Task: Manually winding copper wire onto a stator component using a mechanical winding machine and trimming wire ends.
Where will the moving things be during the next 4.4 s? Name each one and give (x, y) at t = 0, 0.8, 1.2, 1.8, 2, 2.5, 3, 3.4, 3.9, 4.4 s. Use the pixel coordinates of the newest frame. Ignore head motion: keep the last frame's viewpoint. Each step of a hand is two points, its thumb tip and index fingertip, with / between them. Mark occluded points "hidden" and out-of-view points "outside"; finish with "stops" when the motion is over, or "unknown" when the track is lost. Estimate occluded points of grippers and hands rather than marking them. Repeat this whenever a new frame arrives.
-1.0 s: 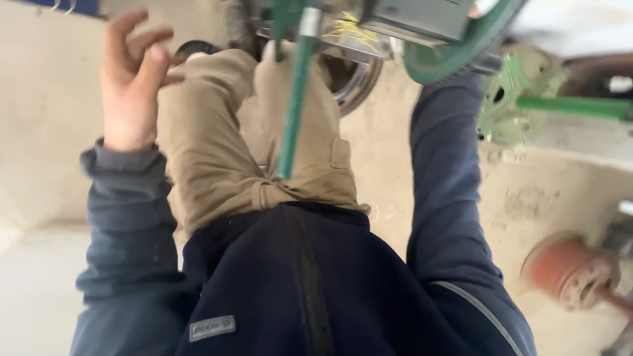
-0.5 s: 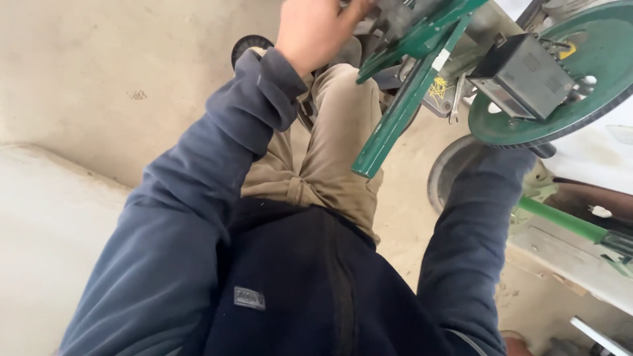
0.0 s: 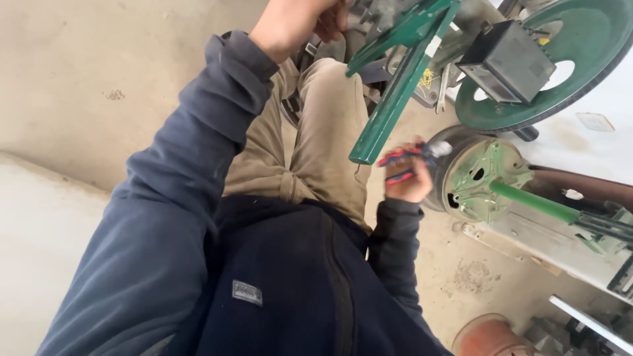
red and blue cutting pliers: (415, 158) (346, 53) (346, 45) (340, 42) (337, 40) (334, 41) (317, 83) (360, 199) (381, 199) (380, 202)
small bunch of yellow wire ends: hidden outside outside outside outside outside (393, 99) (436, 186) (433, 102) hidden
left hand: outside/(336, 18) outside/(324, 29) outside/(324, 29) outside/(316, 23) outside/(314, 24) outside/(314, 25) outside/(300, 29) (419, 190)/(421, 186) (423, 105)/(423, 99) (393, 137)/(402, 133)
right hand: (417, 162)/(416, 141) (335, 82)/(328, 47) (336, 76)/(330, 44) (330, 77)/(322, 45) (331, 75)/(323, 42) (327, 71)/(319, 41) (320, 110)/(307, 84) (356, 212)/(349, 190) (374, 218)/(372, 190) (372, 218)/(368, 192)

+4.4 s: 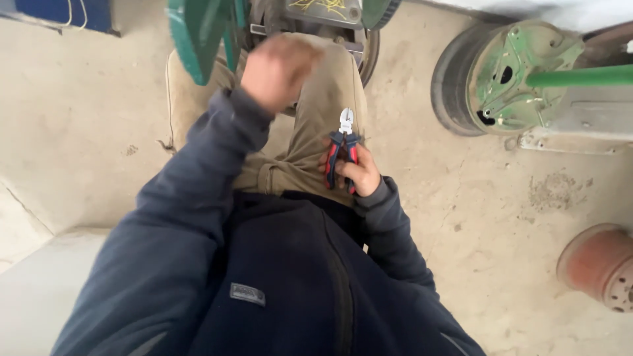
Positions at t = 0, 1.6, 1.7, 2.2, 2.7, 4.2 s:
red and blue cutting pliers: (343, 146) (288, 67) (282, 41) outside outside outside
left hand: (311, 67)/(316, 58) outside outside outside outside outside
right hand: (340, 166)/(329, 141) (295, 91)/(275, 77) (286, 68)/(265, 49) (267, 27)/outside (266, 25)/outside (252, 26)/outside

